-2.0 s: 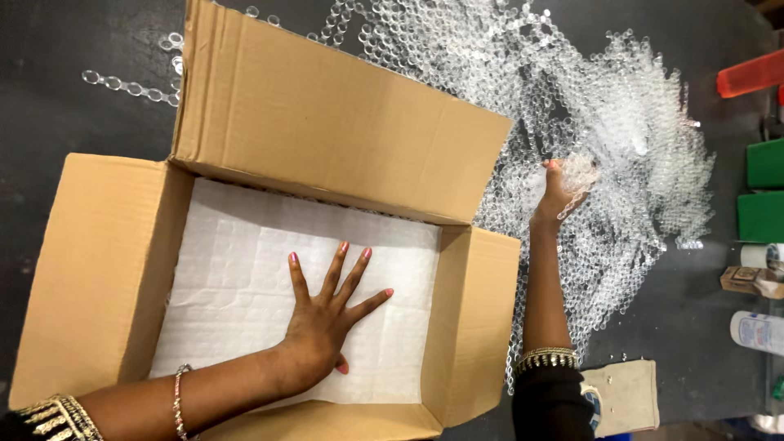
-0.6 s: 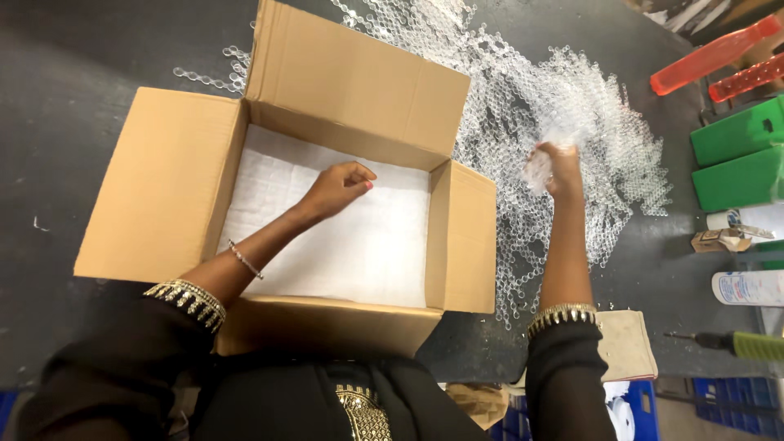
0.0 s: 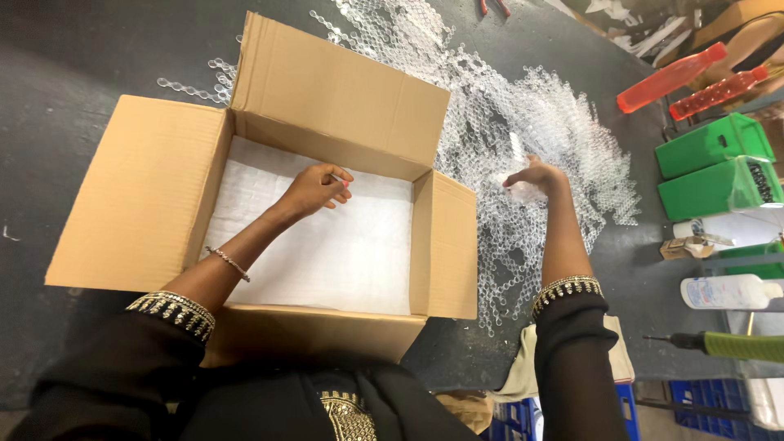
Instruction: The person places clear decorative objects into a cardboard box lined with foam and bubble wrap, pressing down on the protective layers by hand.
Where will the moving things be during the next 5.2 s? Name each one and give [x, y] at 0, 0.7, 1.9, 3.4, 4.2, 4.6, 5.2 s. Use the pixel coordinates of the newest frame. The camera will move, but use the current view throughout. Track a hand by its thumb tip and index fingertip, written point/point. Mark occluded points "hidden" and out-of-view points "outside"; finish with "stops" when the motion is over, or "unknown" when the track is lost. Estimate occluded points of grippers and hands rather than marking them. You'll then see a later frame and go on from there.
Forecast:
bunch of clear plastic ring chains: [524, 175] [485, 157] [378, 193] [377, 226] [354, 211] [387, 208] [397, 202]
left hand: [343, 183]/[348, 182] [350, 154]/[367, 170] [380, 165]/[394, 180] [407, 219]/[409, 219] [376, 190]/[372, 195] [406, 190]/[401, 191] [406, 197]/[406, 192]
right hand: [506, 185]/[532, 157] [480, 135]/[479, 134] [378, 177]/[356, 187] [405, 167]/[391, 155] [337, 327]/[333, 290] [315, 335]/[319, 301] [317, 334]/[321, 298]

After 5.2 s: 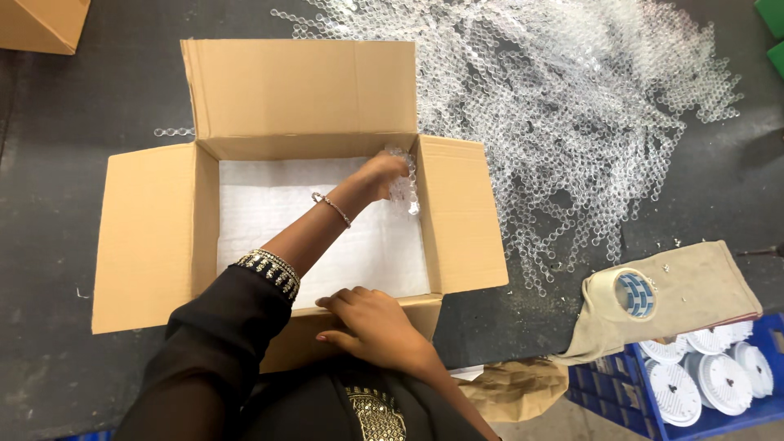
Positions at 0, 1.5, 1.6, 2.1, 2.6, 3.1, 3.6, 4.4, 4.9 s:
bunch of clear plastic ring chains: [403, 179] [387, 184] [387, 183] stops
left hand: [410, 171]/[411, 165] [370, 171]/[358, 160] [366, 171]/[355, 156] [355, 200]/[333, 161] [289, 274]/[268, 213] [272, 276]/[265, 220] [264, 265]/[263, 222] [263, 260]/[254, 224] [258, 256]/[246, 221]
right hand: [318, 338]/[320, 301] [323, 335]/[324, 299] [324, 336]/[326, 299] [339, 297]/[347, 255] [340, 299]/[356, 277] [346, 208]/[398, 174] [321, 209]/[347, 172] [305, 179]/[370, 165] [344, 194]/[373, 165]

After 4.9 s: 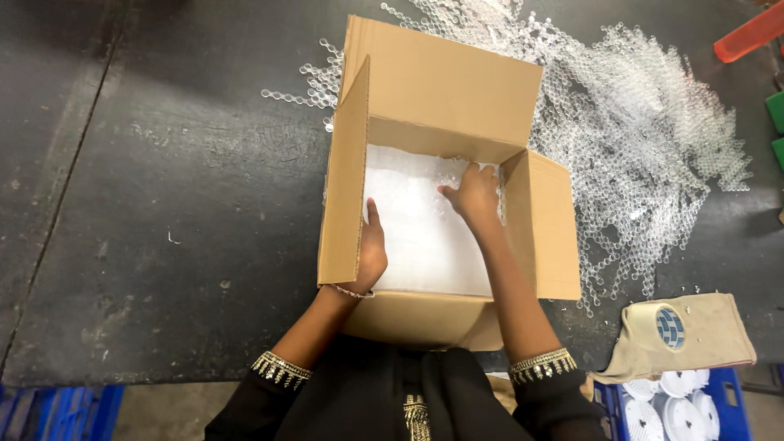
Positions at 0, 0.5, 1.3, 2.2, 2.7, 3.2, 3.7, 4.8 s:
small bunch of clear ring chains: hidden hidden [462, 184] [351, 158] [346, 173] [358, 179] stops
left hand: [366, 233]/[363, 197] [370, 215]/[364, 200] [371, 213]/[371, 200] [372, 265]/[352, 237] [363, 253]/[347, 227] [383, 264]/[368, 255] [455, 289]/[447, 263] [442, 280]/[435, 259]
right hand: [441, 191]/[472, 171] [446, 192]/[471, 186] [464, 185]/[474, 191] [342, 155]/[354, 163] [352, 160]/[363, 159] [410, 229]/[424, 224] [479, 276]/[481, 269] [577, 264]/[585, 268]

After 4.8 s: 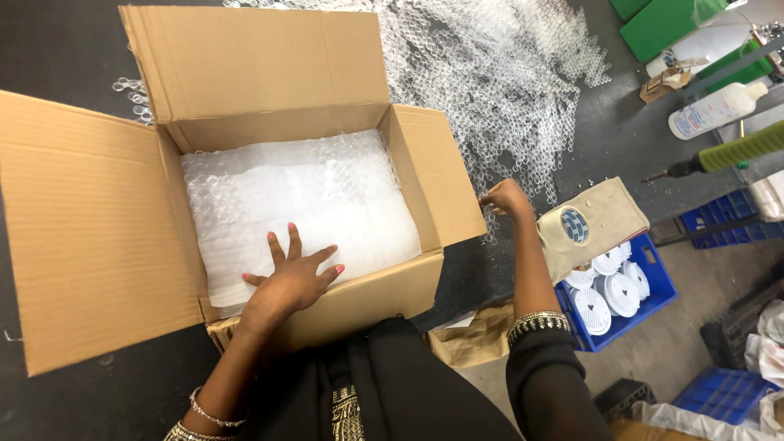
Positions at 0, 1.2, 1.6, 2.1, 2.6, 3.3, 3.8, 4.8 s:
bunch of clear plastic ring chains: [488, 214] [442, 111] [445, 114] [492, 92] [475, 125] [471, 126] [476, 130] [264, 188]
left hand: [342, 269]/[333, 249] [344, 273]/[336, 254] [343, 272]/[336, 252] [336, 275]/[331, 253] [335, 275]/[331, 252] [333, 276]/[329, 254] [332, 274]/[326, 252] [302, 253]/[261, 241]
right hand: [479, 201]/[487, 201] [419, 119]/[444, 98] [429, 112]/[443, 108] [484, 80]/[483, 88] [474, 103]/[471, 115] [465, 112]/[462, 117] [494, 95]/[483, 112] [243, 135]/[257, 165]

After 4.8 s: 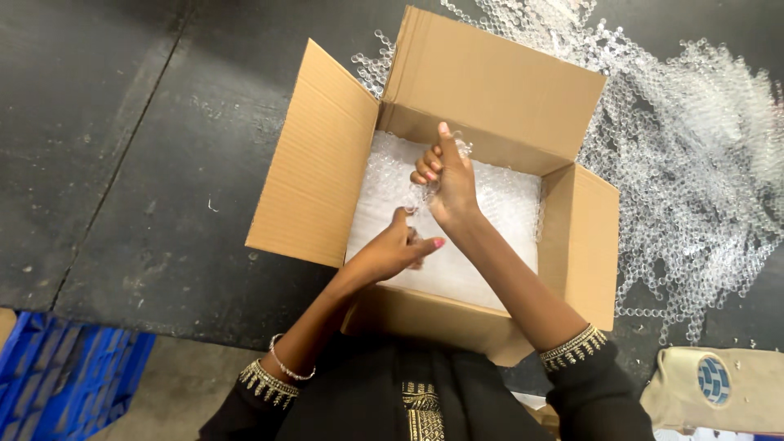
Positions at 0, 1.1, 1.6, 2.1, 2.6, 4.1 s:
bunch of clear plastic ring chains: [439, 175] [370, 201] [377, 210] [532, 260] [523, 264] [524, 264]
left hand: [440, 242]/[405, 216] [372, 181]/[381, 187] [373, 183]/[382, 189] [471, 233]/[476, 236] [496, 258]/[489, 260] [495, 209]/[501, 218]
right hand: [447, 126]/[443, 154] [377, 212]/[369, 216] [386, 221]/[388, 225] [520, 250]/[518, 254] [529, 261]/[545, 252] [498, 200]/[488, 196]

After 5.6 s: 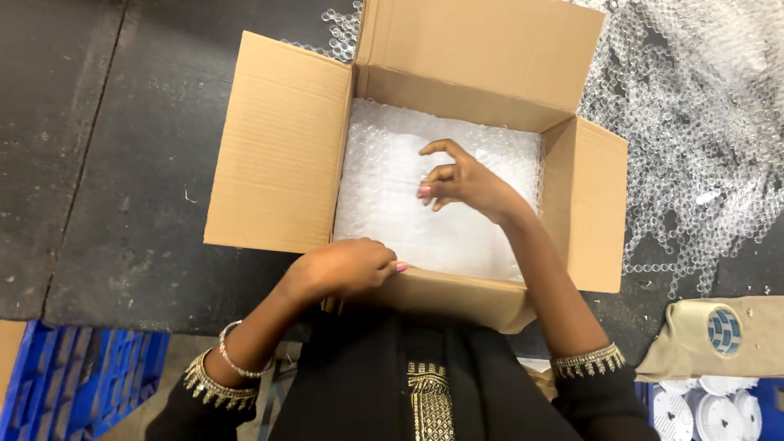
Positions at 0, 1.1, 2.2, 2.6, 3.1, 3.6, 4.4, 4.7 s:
bunch of clear plastic ring chains: [507, 159] [507, 159] [507, 159] [507, 159] [507, 159] [507, 159] [495, 157] [491, 154]
left hand: [398, 267]/[380, 274] [366, 212]/[371, 206] [422, 251]/[428, 233] [421, 250]/[434, 232] [385, 243]/[399, 236] [373, 220]/[375, 217] [411, 211]/[402, 197] [406, 207]/[397, 198]
right hand: [423, 192]/[420, 157] [396, 203]/[383, 178] [490, 169]/[502, 172] [494, 169]/[501, 164] [418, 214]/[415, 191] [406, 218]/[404, 212] [480, 159]/[496, 154] [484, 151]/[492, 158]

